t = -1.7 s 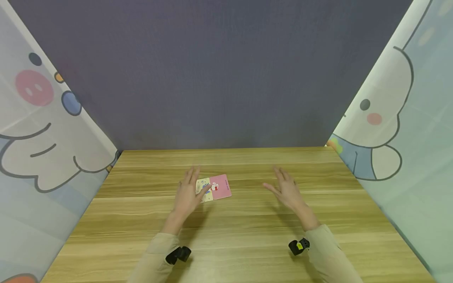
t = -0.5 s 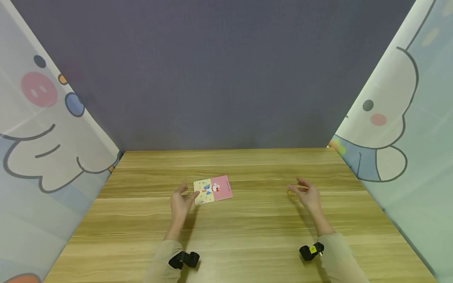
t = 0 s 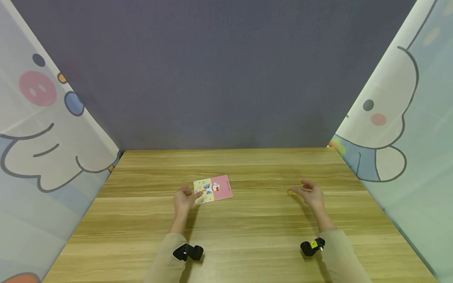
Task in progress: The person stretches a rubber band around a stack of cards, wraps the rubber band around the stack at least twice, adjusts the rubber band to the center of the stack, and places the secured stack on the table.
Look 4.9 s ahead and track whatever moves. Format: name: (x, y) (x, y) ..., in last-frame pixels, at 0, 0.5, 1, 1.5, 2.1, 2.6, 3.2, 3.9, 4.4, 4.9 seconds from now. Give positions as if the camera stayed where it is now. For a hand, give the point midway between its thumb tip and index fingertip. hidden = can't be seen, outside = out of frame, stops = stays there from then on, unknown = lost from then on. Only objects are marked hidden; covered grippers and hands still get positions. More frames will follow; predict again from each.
pink and yellow card stack: (213, 189) (213, 189) (213, 189) (213, 188) (213, 188) (214, 189) (216, 187) (216, 189) (220, 188) (227, 189)
left hand: (192, 193) (196, 195) (198, 195) (199, 196) (200, 199) (201, 199) (201, 193) (200, 191) (203, 191) (209, 191)
right hand: (300, 187) (300, 193) (298, 195) (297, 197) (295, 198) (297, 198) (294, 196) (292, 191) (289, 189) (286, 187)

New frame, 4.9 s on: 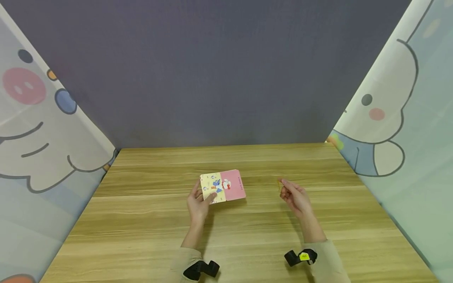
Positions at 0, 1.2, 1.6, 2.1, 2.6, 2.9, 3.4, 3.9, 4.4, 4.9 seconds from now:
pink and yellow card stack: (223, 186) (228, 187) (230, 187) (231, 188) (232, 187) (232, 187) (235, 188) (238, 189) (239, 192) (242, 198)
yellow rubber band: (280, 186) (278, 190) (273, 194) (272, 200) (270, 197) (269, 193) (267, 191) (268, 190) (265, 186) (264, 181)
left hand: (205, 189) (210, 190) (211, 190) (212, 190) (213, 191) (213, 191) (216, 191) (220, 192) (221, 194) (225, 197)
right hand: (283, 184) (277, 188) (267, 193) (263, 200) (258, 198) (255, 195) (253, 193) (254, 192) (255, 190) (251, 185)

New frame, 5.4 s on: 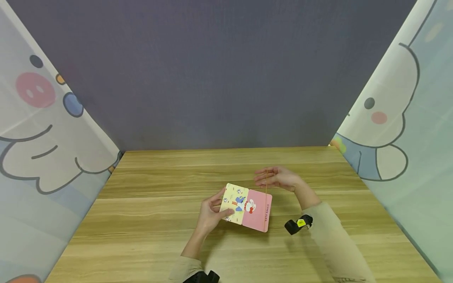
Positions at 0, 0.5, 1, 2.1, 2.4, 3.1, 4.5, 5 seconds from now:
pink and yellow card stack: (246, 208) (246, 209) (245, 210) (240, 203) (239, 203) (238, 196) (238, 194) (233, 186)
yellow rubber band: (266, 189) (269, 192) (267, 195) (262, 197) (259, 203) (260, 198) (258, 194) (250, 184)
left hand: (229, 203) (229, 204) (228, 204) (223, 200) (221, 200) (220, 196) (219, 193) (214, 188)
right hand: (260, 180) (256, 175) (252, 185) (256, 195) (259, 200) (256, 204) (257, 204) (258, 195)

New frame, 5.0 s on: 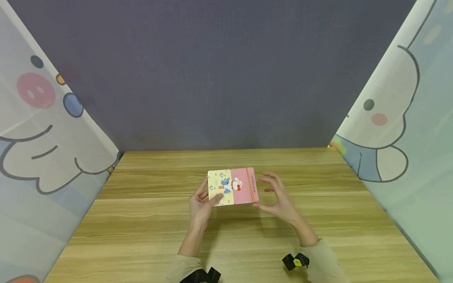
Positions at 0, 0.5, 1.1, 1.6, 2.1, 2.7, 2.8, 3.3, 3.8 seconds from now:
right hand: (257, 196) (262, 193) (258, 198) (252, 199) (248, 200) (252, 201) (251, 201) (246, 202) (251, 208)

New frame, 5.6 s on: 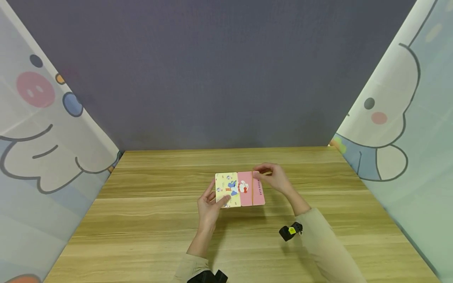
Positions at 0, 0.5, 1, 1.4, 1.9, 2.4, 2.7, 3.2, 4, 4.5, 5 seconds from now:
pink and yellow card stack: (240, 189) (241, 189) (242, 190) (246, 193) (243, 190) (244, 190) (246, 192) (246, 192) (249, 193) (246, 192) (241, 188)
right hand: (254, 174) (254, 176) (254, 178) (252, 179) (256, 175) (254, 177) (250, 178) (252, 177) (250, 178) (261, 169) (273, 182)

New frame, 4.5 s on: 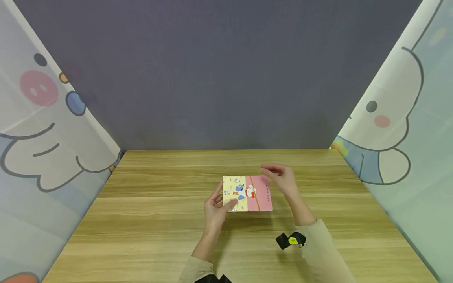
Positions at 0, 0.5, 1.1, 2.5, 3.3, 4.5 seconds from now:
pink and yellow card stack: (247, 193) (242, 189) (240, 186) (244, 186) stops
yellow rubber band: (255, 193) (250, 188) (248, 186) (249, 186) (246, 185) (246, 186)
left hand: (230, 193) (224, 190) (222, 188) (224, 188) stops
right hand: (263, 170) (274, 184) (263, 205) (241, 208) (244, 208) (240, 209)

